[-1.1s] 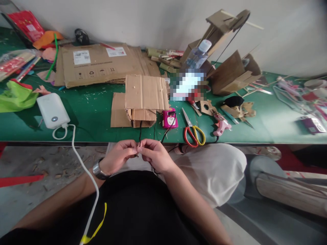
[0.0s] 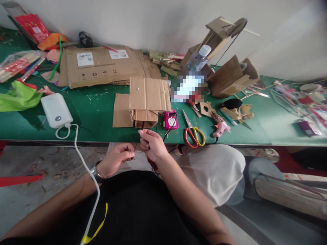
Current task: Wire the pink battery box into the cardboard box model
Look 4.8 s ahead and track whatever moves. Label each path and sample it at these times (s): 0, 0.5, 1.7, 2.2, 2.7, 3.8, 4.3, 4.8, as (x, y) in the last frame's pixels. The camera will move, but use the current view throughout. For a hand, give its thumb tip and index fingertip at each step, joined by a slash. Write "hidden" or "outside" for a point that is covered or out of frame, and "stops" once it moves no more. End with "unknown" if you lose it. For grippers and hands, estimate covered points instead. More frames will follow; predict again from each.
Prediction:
cardboard box model: (146, 105) (146, 105) (146, 105) (145, 106) (146, 106) (145, 106) (141, 105) (137, 95)
thin black cord: (141, 135) (139, 134) (160, 121) (163, 118) (165, 122) (199, 114) (189, 112) (189, 105)
left hand: (135, 154)/(132, 155) (135, 151)/(132, 153) (131, 137)/(128, 132) (147, 115)/(135, 94) (148, 115)/(141, 101) (136, 122)/(124, 110) (148, 119)/(147, 124) (143, 109)/(140, 119)
right hand: (139, 131)/(143, 134) (145, 130)/(140, 134) (157, 119)/(158, 124) (164, 113)/(165, 119) (170, 120)/(172, 127) (213, 101)/(203, 112) (194, 100)/(194, 106) (194, 92)/(194, 100)

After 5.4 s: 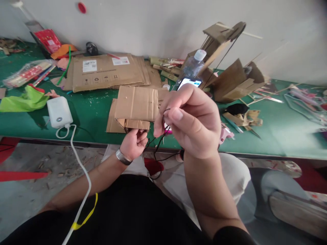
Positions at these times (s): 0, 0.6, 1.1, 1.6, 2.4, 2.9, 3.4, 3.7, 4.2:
cardboard box model: (135, 111) (136, 111) (136, 112) (137, 113) (149, 126) (142, 113) (140, 104) (147, 110) (154, 120)
thin black cord: (167, 122) (174, 116) (176, 116) (180, 121) (186, 117) (191, 113) (218, 107) (233, 114) (229, 115)
left hand: (143, 126)/(137, 132) (142, 125)/(139, 130) (140, 128)/(140, 131) (140, 128)/(141, 131) (135, 145)/(132, 141) (138, 131)/(135, 111) (131, 120)/(130, 104) (132, 126)/(133, 104) (139, 136)/(139, 110)
right hand: (168, 110)/(173, 115) (179, 100)/(177, 108) (180, 96)/(180, 109) (184, 103)/(179, 112) (210, 96)/(183, 102) (211, 93)/(191, 98) (263, 76)/(221, 90) unknown

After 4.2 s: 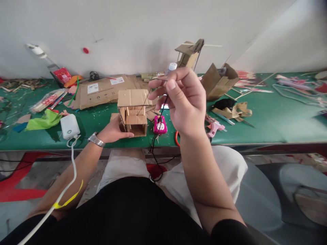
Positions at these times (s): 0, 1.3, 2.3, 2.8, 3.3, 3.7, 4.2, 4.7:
cardboard box model: (134, 114) (131, 117) (131, 118) (132, 118) (126, 117) (126, 116) (126, 117) (132, 117)
thin black cord: (166, 98) (147, 108) (143, 106) (151, 136) (145, 141) (143, 143) (145, 142) (149, 126)
left hand: (133, 136)/(132, 115) (136, 143)/(136, 121) (136, 142)/(136, 123) (136, 142)/(135, 124) (137, 142)/(135, 119) (136, 142)/(134, 118) (137, 142)/(135, 119) (137, 142)/(135, 120)
right hand: (165, 77)/(169, 87) (147, 86)/(147, 95) (144, 85)/(148, 97) (151, 127)/(153, 126) (138, 117)/(145, 128) (138, 117)/(143, 126) (137, 120)/(141, 127) (145, 132)/(147, 133)

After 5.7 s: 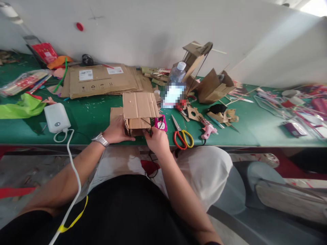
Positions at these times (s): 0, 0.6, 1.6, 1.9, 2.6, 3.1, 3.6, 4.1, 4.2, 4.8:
cardboard box model: (139, 116) (138, 116) (117, 100) (111, 98) (117, 101) (122, 108) (124, 113) (114, 122) (114, 121) (118, 121)
thin black cord: (149, 125) (148, 124) (148, 124) hidden hidden hidden (154, 144) (137, 116) (137, 117) (139, 123)
left hand: (136, 139)/(135, 119) (136, 138)/(135, 121) (133, 132)/(134, 120) (134, 135)/(134, 122) (131, 138)/(131, 126) (131, 142)/(127, 121) unknown
right hand: (145, 130)/(148, 134) (146, 129)/(146, 134) (142, 128)/(145, 118) (135, 134)/(155, 105) (137, 138)/(151, 111) (142, 138)/(151, 114) (158, 121)/(160, 106) (146, 117)/(150, 111) (146, 117)/(150, 113) (125, 138)/(129, 131)

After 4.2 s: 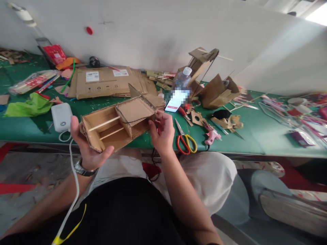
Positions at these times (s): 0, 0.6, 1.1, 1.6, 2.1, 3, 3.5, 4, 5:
cardboard box model: (120, 123) (123, 124) (125, 125) (128, 125) (129, 125) (127, 123) (125, 125) (128, 128) (135, 132)
thin black cord: (142, 120) (143, 127) (143, 128) (142, 129) (133, 136) (132, 138) (137, 149) stops
left hand: (117, 153)/(73, 121) (124, 150)/(92, 124) (129, 154)/(95, 123) (129, 151)/(102, 122) (129, 149)/(104, 122) (125, 142)/(110, 129) (122, 146)/(102, 123) unknown
right hand: (151, 121)/(155, 117) (130, 141)/(133, 134) (133, 132)/(134, 134) (133, 131)/(135, 140) (124, 139)/(128, 149) (128, 141)/(129, 139) (156, 130)/(163, 122) (147, 133)/(146, 123) (147, 129)/(166, 110)

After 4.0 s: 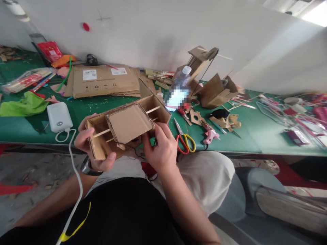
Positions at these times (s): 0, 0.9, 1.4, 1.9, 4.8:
cardboard box model: (127, 128) (134, 132) (134, 132) (135, 131) hidden
thin black cord: (136, 148) (136, 148) (136, 148) (136, 148) (135, 138)
right hand: (147, 133)/(146, 123) (147, 130)/(166, 110) (151, 128)/(165, 111) (154, 128)/(163, 111) (130, 128)/(134, 124)

